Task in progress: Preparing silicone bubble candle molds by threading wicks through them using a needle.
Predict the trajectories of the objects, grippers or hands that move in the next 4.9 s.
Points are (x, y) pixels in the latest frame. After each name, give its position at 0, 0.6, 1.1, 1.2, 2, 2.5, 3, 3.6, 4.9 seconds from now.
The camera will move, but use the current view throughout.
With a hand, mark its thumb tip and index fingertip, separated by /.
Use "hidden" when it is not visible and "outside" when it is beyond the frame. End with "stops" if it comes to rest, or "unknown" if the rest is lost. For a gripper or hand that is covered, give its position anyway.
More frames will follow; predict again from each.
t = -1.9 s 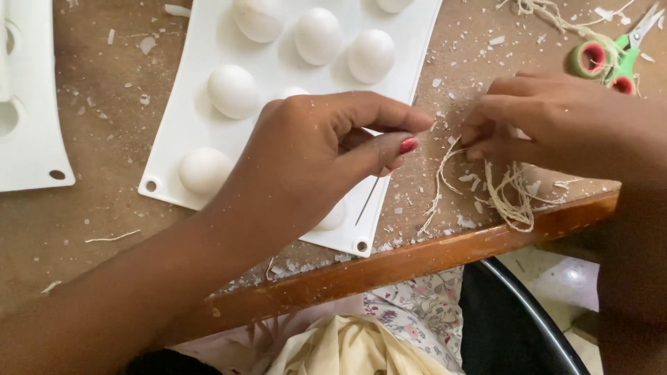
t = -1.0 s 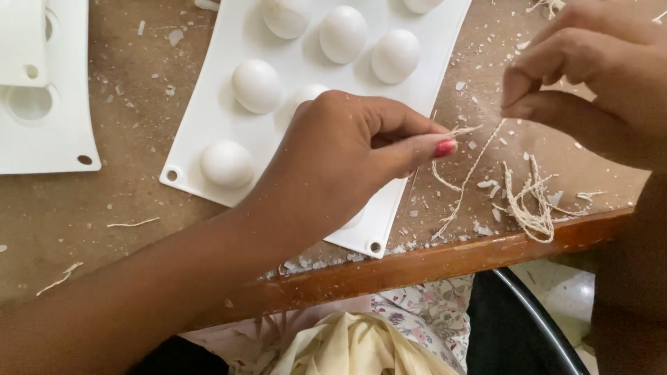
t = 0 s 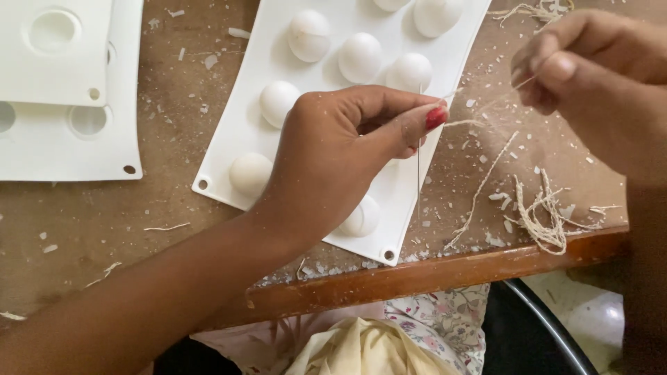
long metal needle: (419, 156) (458, 121) (433, 130) (435, 124) (438, 139) (432, 147) (419, 118) (415, 144) (405, 105)
short cotton wick string: (461, 123) (542, 129) (542, 129) (542, 129) (542, 129) (542, 129) hidden hidden hidden
thin wick strand: (511, 92) (516, 112) (475, 101) (477, 108) (475, 103) (465, 105) (460, 78) (473, 76) (466, 91)
left hand: (434, 122)/(442, 110) (474, 137)/(482, 85) (457, 109)/(465, 87) (461, 121)/(465, 92) (441, 125)/(440, 78) (438, 132)/(451, 97) (422, 102)/(438, 77) (448, 134)/(445, 103) (415, 101)/(418, 77)
right hand: (550, 83)/(538, 90) (546, 90)/(538, 89) (487, 111)/(476, 101) (494, 103)/(483, 92) (483, 118)/(505, 107) (477, 120)/(500, 107) (477, 52)/(471, 61) (497, 63)/(483, 70) (474, 106)/(494, 96)

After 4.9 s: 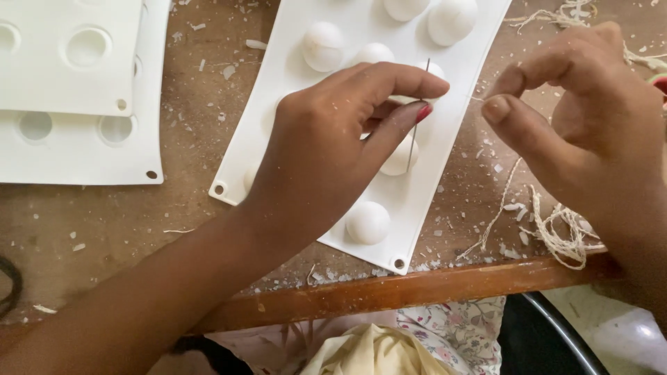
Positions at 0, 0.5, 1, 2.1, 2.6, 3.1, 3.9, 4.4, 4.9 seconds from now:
long metal needle: (418, 117) (450, 145) (448, 145) (437, 157) (439, 159) (449, 150) (436, 148) (446, 144) (517, 106)
thin wick strand: (482, 100) (482, 104) (478, 110) (459, 115) (459, 107) (459, 103) (443, 95) (451, 83) (450, 87)
left hand: (428, 112)/(431, 89) (447, 137)/(446, 54) (446, 137)/(450, 58) (444, 141)/(445, 67) (445, 120)/(449, 115) (431, 104)/(443, 120) (410, 92)/(426, 104) (413, 85)/(438, 99) (428, 99)/(441, 104)
right hand: (490, 115)/(511, 105) (495, 114)/(521, 114) (485, 118)/(506, 122) (465, 116)/(478, 112) (473, 106)/(466, 105) (482, 95)/(467, 95) (477, 119)/(480, 92) (470, 195)/(445, 185) (536, 146)/(551, 141)

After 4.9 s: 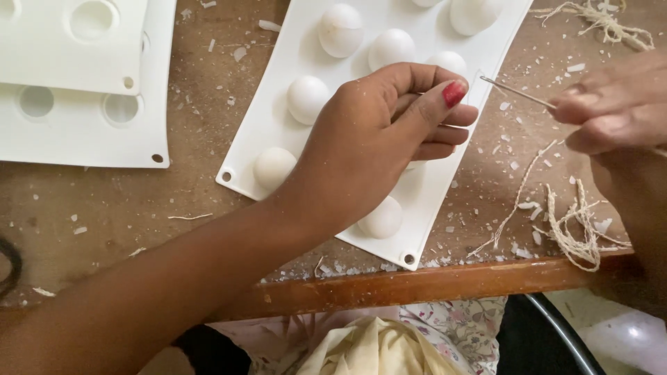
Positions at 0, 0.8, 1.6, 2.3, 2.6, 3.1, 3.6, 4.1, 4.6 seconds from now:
white silicone bubble mold: (373, 104) (373, 104) (373, 104) (402, 68) (405, 69) (404, 67) (418, 69) (425, 69) (432, 61)
long metal needle: (542, 102) (542, 101) (570, 72) (465, 68) (465, 68) (457, 78) (459, 77) (451, 74) (471, 78)
thin wick strand: (477, 78) (489, 79) (498, 85) hidden hidden hidden (517, 140) (508, 144) (500, 149)
left hand: (454, 90)/(464, 97) (470, 97)/(491, 89) (389, 43)/(351, 13) (377, 72)/outside (360, 64)/outside (380, 76)/(374, 34) (425, 58)/(397, 16) (417, 65)/(390, 17) (430, 45)/outside
right hand: (558, 145)/(576, 141) (583, 128)/(593, 119) outside/(639, 85) (486, 74)/(490, 78) (480, 80)/(495, 85) (468, 88)/(479, 93) (466, 80)/(467, 91) (451, 75)/(459, 91) (456, 49)/(463, 62)

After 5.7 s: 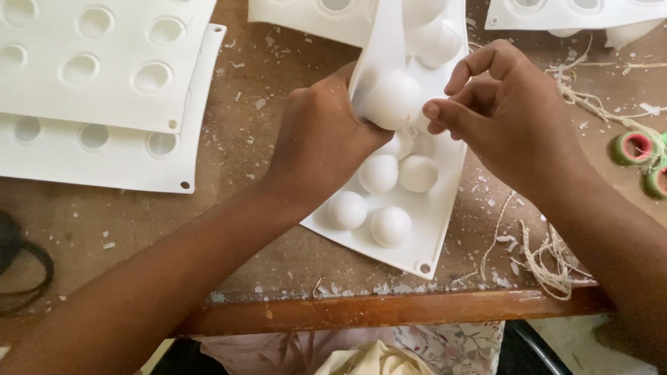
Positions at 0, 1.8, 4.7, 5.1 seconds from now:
white silicone bubble mold: (401, 120) (406, 146) (397, 77) (394, 77)
long metal needle: (429, 117) (400, 77) hidden hidden
left hand: (401, 120)/(385, 78) (399, 108)/(366, 120) (372, 80)/(362, 60) (366, 79)/(362, 55)

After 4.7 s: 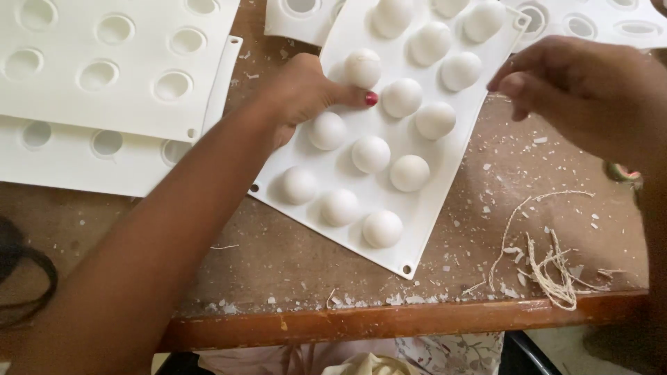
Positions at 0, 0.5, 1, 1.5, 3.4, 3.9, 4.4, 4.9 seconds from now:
white silicone bubble mold: (396, 104) (394, 105) (391, 135) (389, 170) (418, 151) (380, 131) (349, 116) (366, 109)
right hand: (513, 91)/(513, 90) (477, 98)/(461, 94) unknown

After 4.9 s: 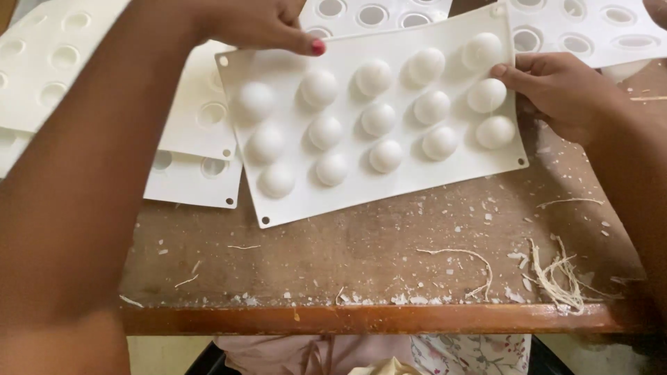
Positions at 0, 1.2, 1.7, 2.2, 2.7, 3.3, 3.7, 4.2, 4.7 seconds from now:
white silicone bubble mold: (377, 118) (361, 121) stops
long metal needle: hidden (493, 133) (479, 132) (461, 133) (466, 211) (468, 204) (450, 203) (442, 205) (430, 208)
short cotton wick string: (570, 200) (570, 200) (570, 200) (570, 200) (575, 177) (486, 192) (434, 177) (427, 174) (467, 176)
left hand: (309, 48)/(270, 40) (428, 165)/(438, 144) (422, 150)/(441, 141) (438, 176)/(453, 154) (462, 219)/(483, 200) (476, 214)/(484, 185) (453, 197)/(457, 174) (445, 186)/(451, 175) (439, 181)/(445, 171)
right hand: (499, 68)/(486, 84) (537, 69)/(465, 63) (513, 73)/(453, 72) (616, 153)/(585, 140) (580, 189)/(583, 173) (503, 192)/(492, 197) (479, 184)/(473, 186) (470, 192)/(468, 181) (560, 164)/(561, 171)

